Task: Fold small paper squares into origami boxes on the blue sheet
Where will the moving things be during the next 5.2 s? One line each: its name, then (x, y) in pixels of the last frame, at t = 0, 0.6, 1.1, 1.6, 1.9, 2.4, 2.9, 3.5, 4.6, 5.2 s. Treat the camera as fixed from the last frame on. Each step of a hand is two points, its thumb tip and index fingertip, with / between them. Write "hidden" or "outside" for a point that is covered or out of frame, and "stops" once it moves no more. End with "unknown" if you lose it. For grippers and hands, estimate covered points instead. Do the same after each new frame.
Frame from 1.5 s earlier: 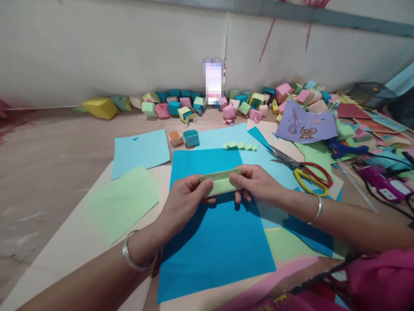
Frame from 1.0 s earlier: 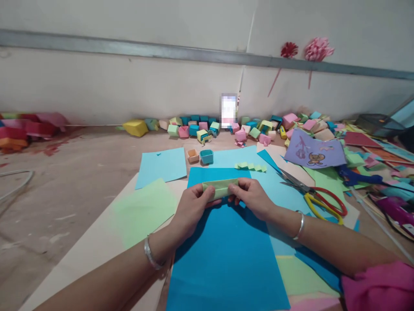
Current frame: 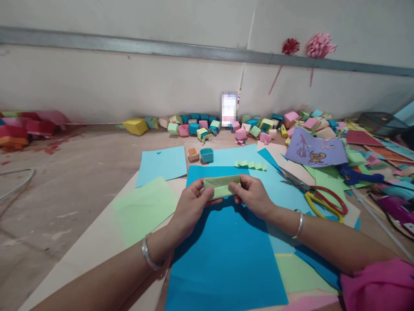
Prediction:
light green folded paper: (222, 186) (221, 186) (222, 190) (223, 180) (210, 195) (222, 205) (227, 204) (230, 206) (233, 213) (229, 210)
left hand: (219, 186)/(218, 182) (218, 187)/(219, 182) (215, 186)/(216, 185) (216, 189)/(222, 175) (222, 195)/(229, 185) (227, 208)/(232, 207) (232, 215)/(235, 221) (232, 216)/(235, 226) (236, 221)/(237, 237) (232, 213)/(234, 220)
right hand: (230, 184)/(232, 188) (230, 186)/(229, 188) (232, 190)/(224, 186) (234, 188)/(232, 186) (228, 215)/(213, 220) (236, 206)/(227, 206) (238, 206)/(239, 208) (238, 207)/(239, 208) (243, 207)/(235, 209) (235, 209)/(235, 215)

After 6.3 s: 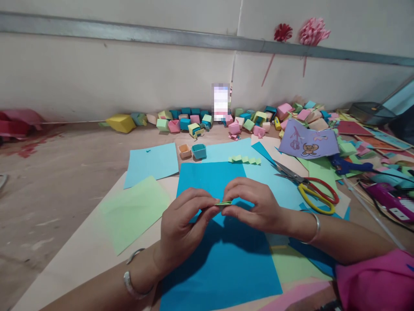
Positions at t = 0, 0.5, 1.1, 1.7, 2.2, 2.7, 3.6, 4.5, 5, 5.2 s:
light green folded paper: (223, 205) (220, 204) (214, 201) (210, 182) (218, 196) (217, 198) (218, 199) (223, 201) (222, 198) (221, 190)
left hand: (215, 207)/(218, 209) (215, 206)/(218, 211) (218, 202)/(215, 201) (217, 197)/(213, 185) (212, 202)/(219, 205) (214, 205)/(220, 205) (214, 206)/(211, 214) (225, 210)/(225, 223) (226, 208)/(221, 218) (218, 197)/(215, 195)
right hand: (223, 212)/(226, 207) (225, 205)/(229, 208) (229, 199)/(227, 201) (229, 192)/(227, 195) (236, 190)/(231, 190) (229, 197)/(226, 199) (230, 197)/(228, 201) (234, 193)/(224, 186) (232, 181)/(234, 189) (232, 178)/(232, 180)

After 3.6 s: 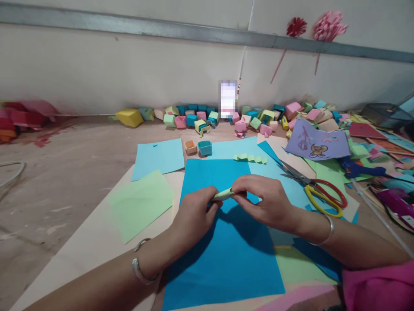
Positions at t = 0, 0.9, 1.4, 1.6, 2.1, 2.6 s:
light green folded paper: (223, 195) (228, 197) (227, 195) (225, 187) (223, 193) (222, 191)
left hand: (218, 202)/(215, 210) (230, 206)/(229, 220) (230, 204)/(225, 214) (222, 193)/(220, 192) (213, 195)/(217, 196) (212, 206)/(216, 205)
right hand: (235, 194)/(234, 197) (239, 190)/(230, 183) (238, 178)/(239, 186) (237, 175)/(236, 177) (232, 184)/(232, 187) (230, 184)/(231, 185)

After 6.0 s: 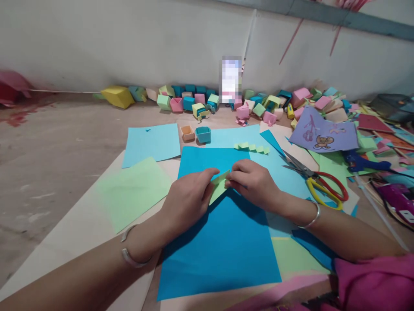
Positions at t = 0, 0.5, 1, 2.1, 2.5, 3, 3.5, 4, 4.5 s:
light green folded paper: (219, 186) (220, 194) (225, 193) (225, 189) (227, 189) (226, 190) stops
left hand: (214, 185)/(218, 175) (207, 189)/(217, 191) (207, 202)/(210, 203) (219, 206)/(217, 211) (223, 197)/(217, 202) (219, 192)/(211, 199) (219, 193)/(209, 198) (219, 195)/(216, 180) (218, 185)/(217, 179)
right hand: (227, 181)/(229, 183) (230, 185)/(226, 188) (243, 195)/(242, 198) (238, 201)/(240, 205) (238, 198)/(243, 204) (235, 190)/(246, 198) (236, 189)/(247, 197) (240, 192)/(246, 194) (235, 186)/(236, 186)

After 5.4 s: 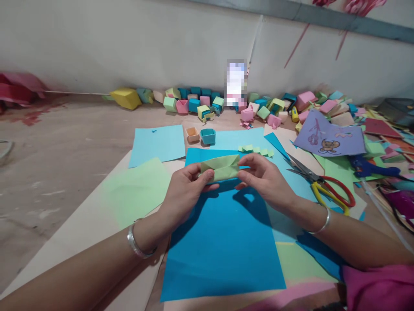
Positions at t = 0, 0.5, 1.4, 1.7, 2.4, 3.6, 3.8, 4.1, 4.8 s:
light green folded paper: (221, 168) (222, 173) (223, 174) (223, 172) (225, 176) (228, 183) (228, 182) (220, 176) (211, 174)
left hand: (219, 170)/(218, 169) (222, 174)/(220, 173) (217, 171)/(217, 176) (223, 176)/(220, 172) (225, 179)/(223, 176) (217, 183)/(224, 177) (215, 173)/(225, 177) (221, 178)/(217, 167) (212, 167)/(217, 167)
right hand: (237, 173)/(241, 166) (233, 177)/(237, 180) (231, 176)/(234, 183) (231, 175)/(235, 182) (232, 175)/(234, 176) (236, 184)/(231, 181) (236, 183)/(232, 181) (241, 177)/(229, 171) (225, 189)/(220, 194)

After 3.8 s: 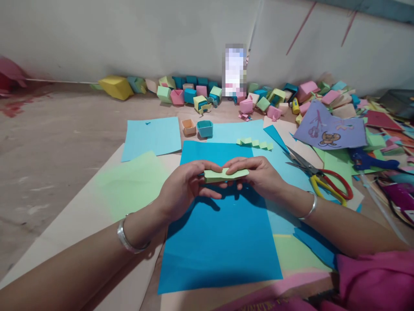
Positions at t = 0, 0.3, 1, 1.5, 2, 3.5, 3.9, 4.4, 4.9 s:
light green folded paper: (226, 176) (218, 169) (208, 168) (203, 165) (206, 168) (226, 186) (228, 192) stops
left hand: (212, 167)/(223, 171) (218, 172)/(214, 160) (209, 160)/(214, 161) (201, 160)/(207, 156) (207, 162)/(210, 162) (226, 190)/(237, 185) (226, 197)/(236, 196) (230, 198)/(231, 200) (228, 197)/(229, 200)
right hand: (234, 177)/(230, 175) (239, 171)/(227, 165) (222, 183)/(217, 189) (220, 185)/(219, 181) (219, 181)/(220, 186) (237, 190)/(232, 194) (234, 196)/(231, 199) (233, 203)/(233, 203) (236, 201)/(235, 206)

